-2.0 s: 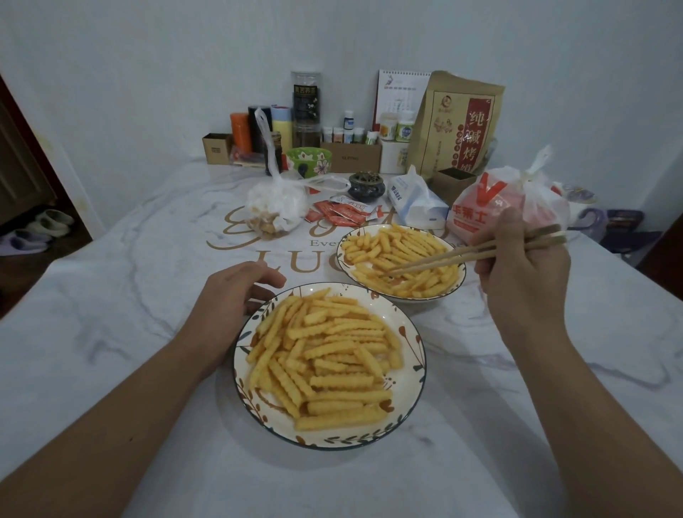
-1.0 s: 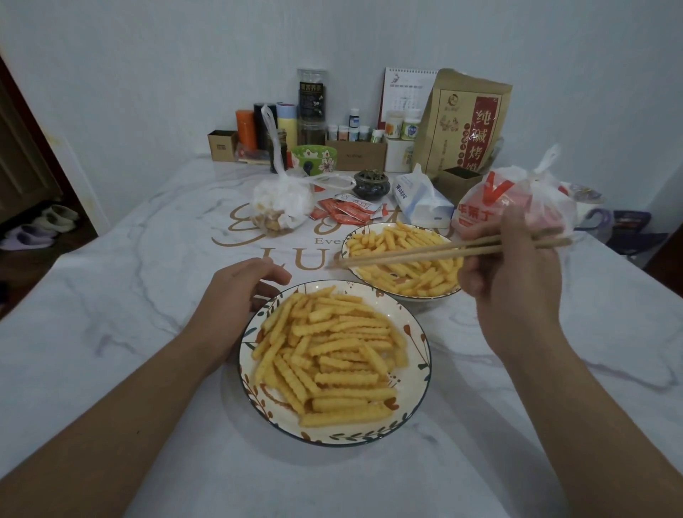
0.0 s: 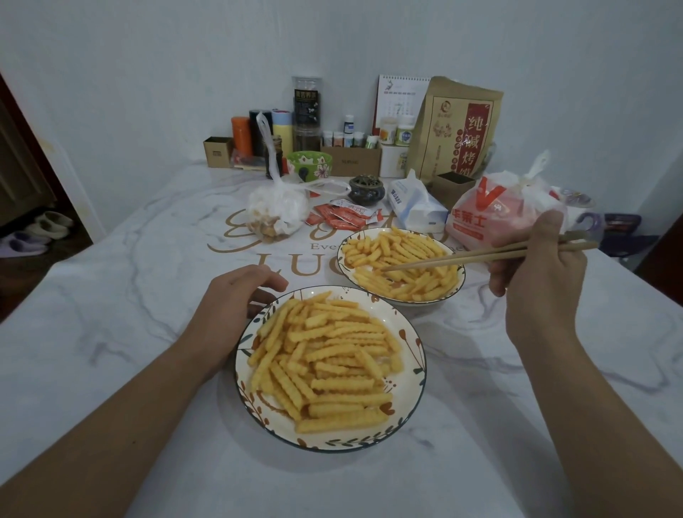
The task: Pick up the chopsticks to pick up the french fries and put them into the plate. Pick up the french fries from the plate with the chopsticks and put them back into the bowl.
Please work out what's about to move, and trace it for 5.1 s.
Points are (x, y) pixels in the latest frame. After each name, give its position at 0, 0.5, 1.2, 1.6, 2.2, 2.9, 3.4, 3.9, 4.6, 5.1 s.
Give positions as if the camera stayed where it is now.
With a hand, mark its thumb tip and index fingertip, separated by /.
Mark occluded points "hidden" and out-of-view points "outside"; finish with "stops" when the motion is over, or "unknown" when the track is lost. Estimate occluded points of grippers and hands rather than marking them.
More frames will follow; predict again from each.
pair of wooden chopsticks: (489, 254) (397, 286) (485, 253) (483, 253) (465, 267) (457, 254) (473, 253) (448, 269) (467, 260) (443, 246)
crinkle-cut french fry: hidden hidden hidden hidden hidden hidden (389, 249) (331, 289) (331, 308) hidden
right hand: (557, 209)/(508, 245) (463, 222)/(421, 267) (518, 213)/(486, 252) (521, 210)/(481, 246) (519, 207)/(480, 250) (489, 221)/(455, 249) (498, 242)/(478, 252) (485, 235)/(482, 252) (502, 221)/(495, 244) (470, 224)/(443, 240)

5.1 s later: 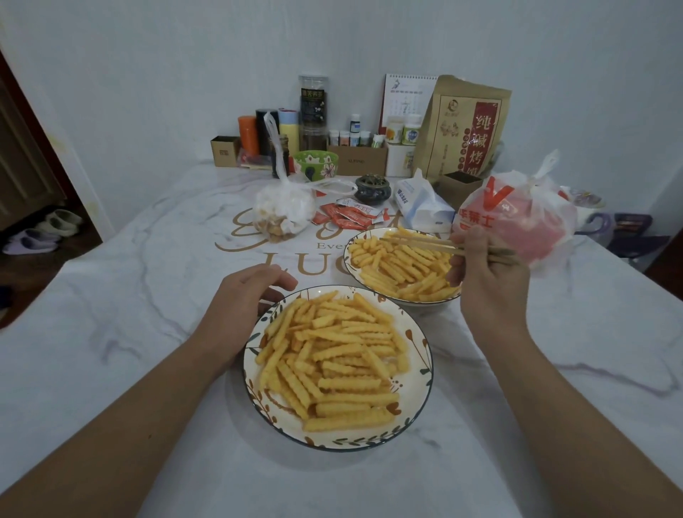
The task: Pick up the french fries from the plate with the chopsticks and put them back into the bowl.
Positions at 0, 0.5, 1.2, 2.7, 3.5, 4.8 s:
pair of wooden chopsticks: (450, 247) (451, 253) (409, 270) (461, 248) (461, 261) (476, 250)
crinkle-cut french fry: (386, 239) (345, 259) hidden hidden hidden hidden
left hand: (276, 271)/(295, 288) (275, 273)/(294, 290) (259, 259)/(281, 277) (267, 262)/(286, 282) (275, 274)/(291, 288) (271, 270)/(290, 287)
right hand: (478, 224)/(451, 241) (509, 219)/(471, 244) (464, 228)/(434, 260) (500, 224)/(477, 243) (496, 228)/(465, 251) (537, 216)/(498, 244)

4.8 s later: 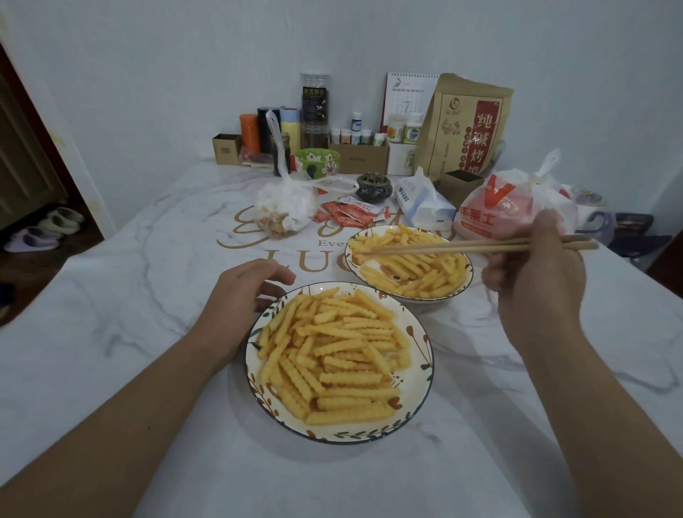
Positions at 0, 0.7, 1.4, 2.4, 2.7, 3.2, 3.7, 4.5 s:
pair of wooden chopsticks: (477, 247) (471, 235) (445, 252) (473, 249) (450, 252) (444, 253) (470, 262) (468, 246)
crinkle-cut french fry: (363, 252) (369, 391) stops
crinkle-cut french fry: hidden hidden hidden hidden hidden (365, 258) (351, 301) hidden
right hand: (538, 213)/(499, 240) (511, 213)/(489, 231) (479, 221)/(444, 248) (512, 223)/(488, 243) (489, 217)/(452, 246) (480, 220)/(448, 247) (510, 223)/(503, 247) (501, 220)/(474, 243)

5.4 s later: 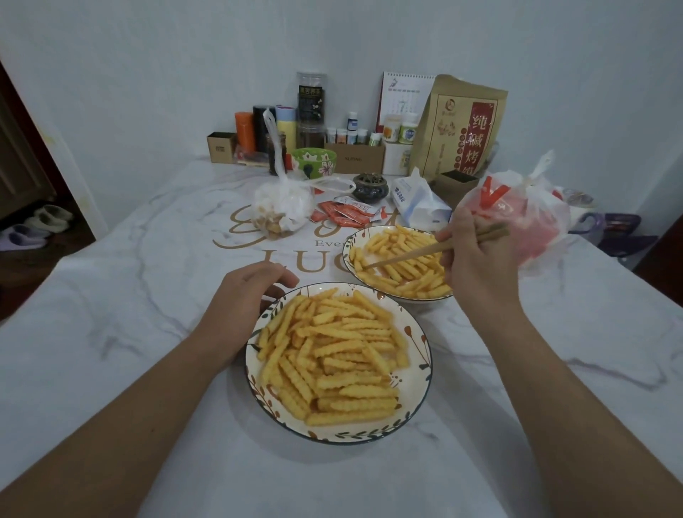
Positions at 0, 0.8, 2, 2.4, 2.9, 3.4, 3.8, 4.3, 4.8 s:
pair of wooden chopsticks: (435, 248) (447, 281) (457, 243) (445, 277) (469, 236) (430, 255) (430, 254) (443, 273) (465, 242)
crinkle-cut french fry: (361, 264) (335, 350) hidden hidden hidden hidden hidden hidden hidden
crinkle-cut french fry: hidden hidden (369, 255) (323, 334) (324, 337) (324, 337) (324, 337) hidden hidden
right hand: (463, 210)/(438, 240) (479, 216)/(473, 251) (511, 210)/(470, 238) (498, 204)/(474, 247) (514, 203)/(487, 229) (449, 220)/(432, 256) (452, 219)/(430, 253) (487, 201)/(469, 244) (505, 208)/(473, 237)

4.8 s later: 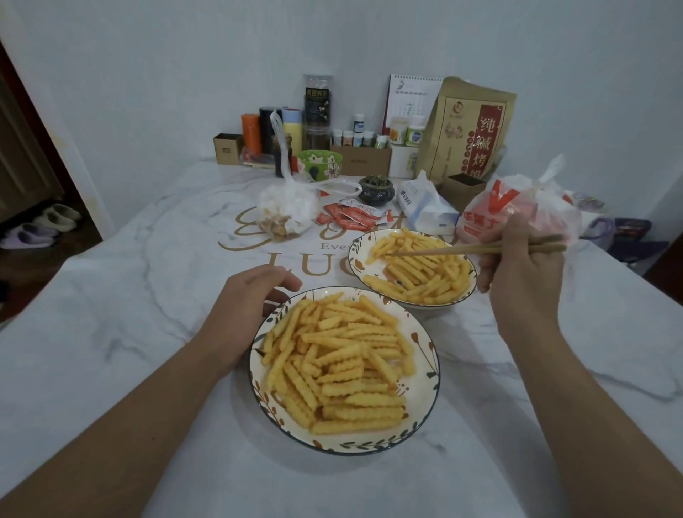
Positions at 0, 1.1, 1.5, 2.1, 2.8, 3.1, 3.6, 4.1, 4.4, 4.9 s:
pair of wooden chopsticks: (475, 248) (450, 263) (436, 268) (459, 223) (431, 211) (426, 222) (457, 253) (477, 243) (460, 248) (459, 243)
crinkle-cut french fry: hidden hidden hidden hidden hidden (368, 265) (344, 290) hidden hidden hidden
right hand: (516, 213)/(483, 243) (508, 211)/(488, 243) (484, 213)/(463, 250) (499, 182)/(463, 218) (458, 155)/(431, 206) (454, 162)/(428, 215) (499, 208)/(496, 236) (518, 220)/(511, 236) (492, 216)/(462, 246) (507, 218)/(472, 238)

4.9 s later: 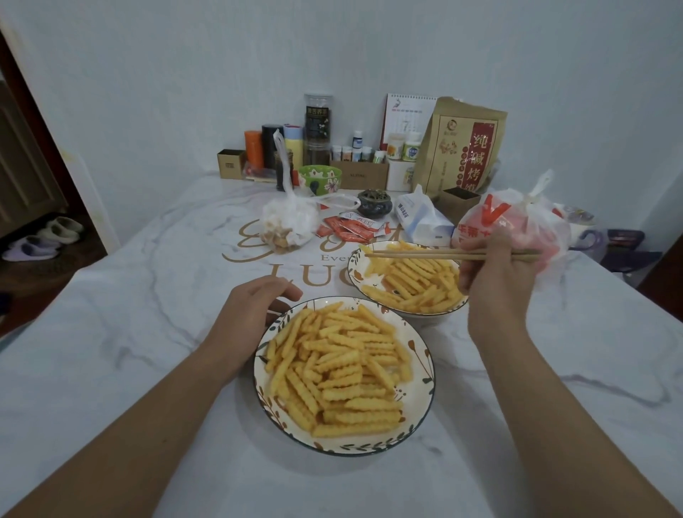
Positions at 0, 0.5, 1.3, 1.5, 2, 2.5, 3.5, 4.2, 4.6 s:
pair of wooden chopsticks: (452, 254) (468, 270) (420, 265) (427, 266) (424, 287) (418, 308) (460, 259) (426, 303) (422, 297)
crinkle-cut french fry: (369, 253) (365, 330) hidden hidden hidden hidden hidden hidden hidden
crinkle-cut french fry: hidden hidden (368, 266) (368, 264) (306, 341) (309, 399) hidden hidden hidden
crinkle-cut french fry: hidden hidden hidden hidden hidden hidden (392, 286) (307, 390) (314, 407)
left hand: (283, 283)/(300, 300) (282, 283)/(299, 299) (285, 284)/(301, 300) (283, 285)/(300, 299) (262, 274)/(288, 288) (281, 285)/(296, 298) (291, 284)/(311, 298) (282, 281)/(305, 295) (284, 280)/(305, 296)
right hand: (496, 231)/(464, 249) (512, 215)/(497, 249) (445, 234)/(421, 264) (454, 236)/(425, 261) (471, 227)/(454, 262) (458, 221)/(444, 272) (473, 216)/(465, 251) (456, 213)/(447, 269) (453, 216)/(447, 269)

